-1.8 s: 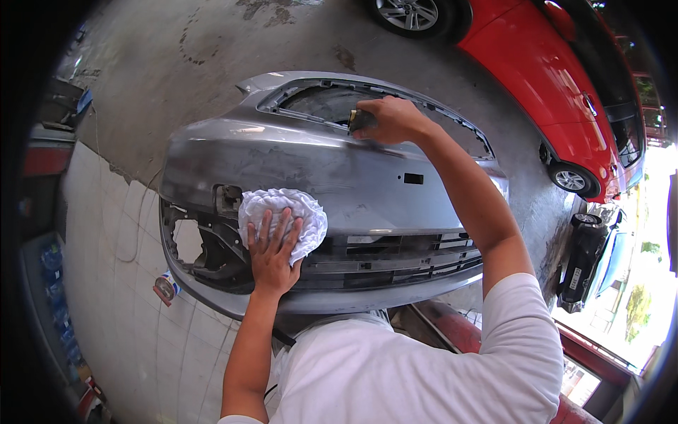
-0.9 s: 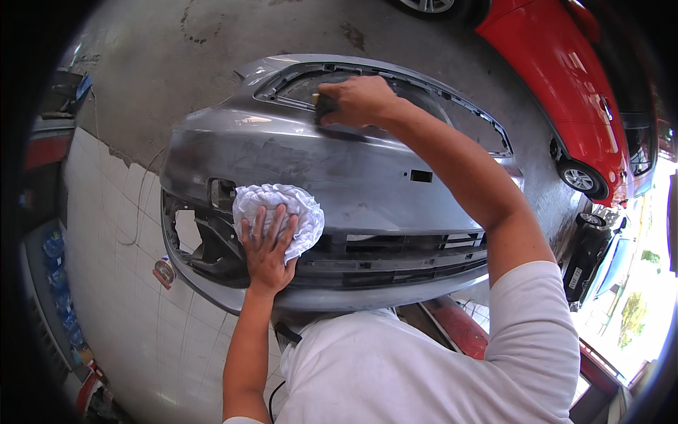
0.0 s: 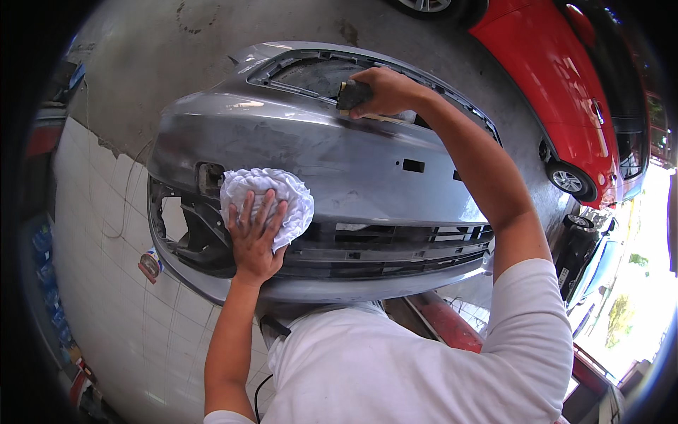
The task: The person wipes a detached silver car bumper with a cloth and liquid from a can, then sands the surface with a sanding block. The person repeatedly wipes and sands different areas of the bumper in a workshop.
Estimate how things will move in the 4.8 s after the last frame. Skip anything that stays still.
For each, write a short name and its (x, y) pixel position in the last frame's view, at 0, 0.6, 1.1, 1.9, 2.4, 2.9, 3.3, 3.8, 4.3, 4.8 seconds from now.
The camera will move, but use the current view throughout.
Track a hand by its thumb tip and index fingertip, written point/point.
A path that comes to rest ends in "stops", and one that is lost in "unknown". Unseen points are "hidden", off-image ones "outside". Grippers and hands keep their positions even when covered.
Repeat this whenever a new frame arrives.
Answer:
white cloth: (269, 204) (270, 202) (271, 201) (269, 205) (239, 114) (514, 279) (365, 315) (313, 290) (340, 296) (338, 292)
dark sanding block: (353, 95) (304, 85) (323, 82) (364, 98) (456, 107) (449, 335) (350, 261) (312, 309) (356, 303) (356, 303)
left hand: (284, 236)/(284, 203) (284, 237)/(287, 202) (285, 236)/(287, 204) (287, 238)/(291, 208) (270, 134)/(259, 105) (504, 250)/(489, 249) (360, 322)/(362, 303) (316, 295)/(307, 283) (331, 301)/(340, 290) (312, 312)/(316, 301)
right hand: (353, 116)/(348, 87) (300, 105)/(293, 80) (318, 109)/(317, 83) (338, 118)/(332, 91) (466, 132)/(468, 120) (487, 345)/(481, 339) (374, 321)/(371, 312) (328, 336)/(324, 335) (336, 313)/(333, 311) (325, 292)/(341, 286)

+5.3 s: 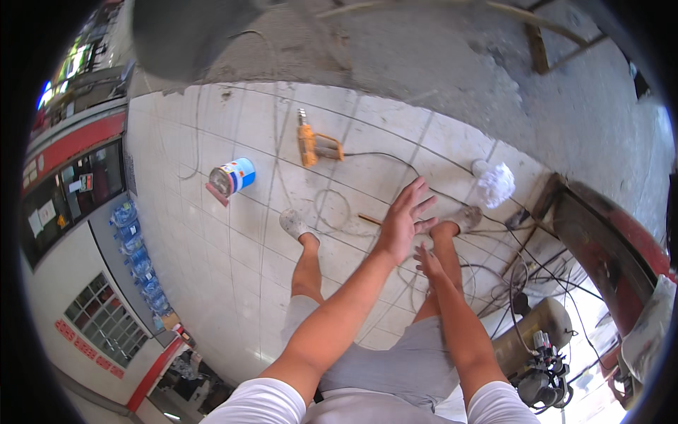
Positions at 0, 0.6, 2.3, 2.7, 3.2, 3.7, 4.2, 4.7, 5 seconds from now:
round metal can lid: (220, 181) (220, 181) (209, 163) (199, 146) (188, 155) (202, 177) (211, 168) (226, 162) (216, 155)
red hardener tube: (216, 194) (216, 194) (200, 169) (193, 150) (183, 149) (198, 160) (207, 147) (224, 147) (217, 135)
dark stained putty scraper: hidden (190, 197) (198, 156) (188, 142) (178, 160) (189, 188) (199, 193) (215, 187) (206, 181)
left hand: (422, 198)/(427, 193) (231, 251)/(234, 255) (206, 171)/(200, 166) (196, 151)/(194, 147) (183, 154)/(184, 145) (198, 165)/(197, 154) (209, 153)/(212, 135) (221, 154)/(226, 140) (215, 143)/(218, 128)
right hand: (423, 237)/(416, 239) (222, 239)/(226, 243) (220, 163)/(224, 160) (206, 153)/(209, 152) (194, 172)/(196, 174) (207, 193)/(211, 195) (212, 188)/(217, 189) (228, 182)/(231, 184) (216, 176)/(219, 177)

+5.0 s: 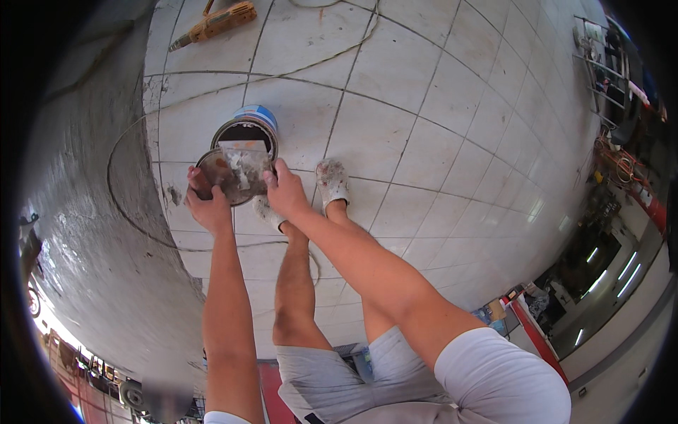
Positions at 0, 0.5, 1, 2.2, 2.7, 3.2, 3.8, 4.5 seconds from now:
round metal can lid: (227, 176) (216, 186) (220, 170) stops
red hardener tube: (200, 183) (202, 193) (205, 209) stops
dark stained putty scraper: (246, 169) (225, 186) (194, 178) (187, 196) (171, 210) (156, 205) (148, 205) (236, 212)
shiny orange-spotted metal scraper: hidden hidden (191, 172) (184, 189) (173, 170) (179, 150) (169, 136) (171, 159)
left hand: (214, 186)/(192, 183) (210, 194)/(198, 194) (190, 179)/(182, 177) (200, 203)/(176, 175) (163, 232)/(153, 176) (181, 193)/(148, 182) (148, 239)/(140, 177) (228, 211)/(213, 208)
right hand: (267, 173)/(273, 170) (236, 189)/(242, 184) (200, 191)/(204, 186) (203, 216)/(170, 182) (183, 165)/(154, 143) (178, 156)/(176, 146) (175, 140)/(168, 123) (160, 138)/(145, 155)

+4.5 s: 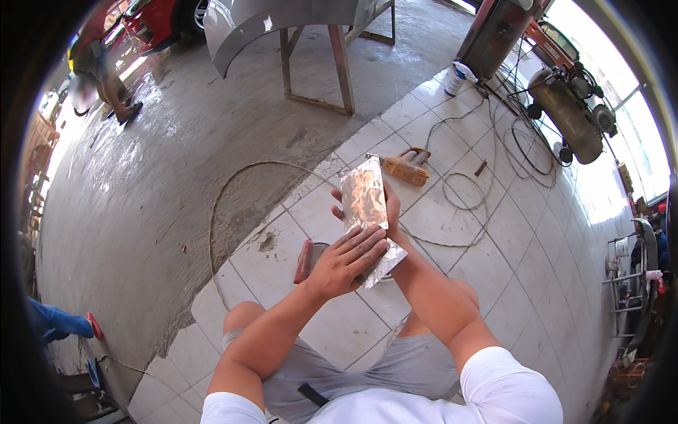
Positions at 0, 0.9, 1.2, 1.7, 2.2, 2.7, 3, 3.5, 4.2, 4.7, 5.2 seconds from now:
dark stained putty scraper: (383, 263) (269, 213) (233, 215) (289, 229) (266, 200) (288, 208) (283, 213) (262, 218) (268, 207) (297, 197) (317, 192)
shiny orange-spotted metal scraper: (363, 195) (292, 233) (306, 223) (345, 188) (315, 211) (325, 211) (316, 216) (345, 190) (334, 212) (300, 168) (271, 175)
left hand: (367, 264)/(385, 238) (275, 203)/(279, 202) (223, 204)/(233, 203) (283, 212)/(290, 228) (257, 201)/(264, 199) (297, 217)/(298, 213) (300, 225)/(299, 219) (255, 207)/(263, 212) (253, 200)/(265, 201) (282, 199)/(296, 207) (285, 197)/(278, 189)
right hand: (379, 175)/(353, 173) (294, 231)/(292, 220) (301, 223)/(307, 203) (338, 198)/(339, 187) (320, 201)/(335, 185) (326, 202)/(345, 192) (317, 206)/(333, 193) (351, 182)/(360, 180) (340, 206)/(332, 198) (325, 202)/(315, 209) (336, 210)/(333, 197)

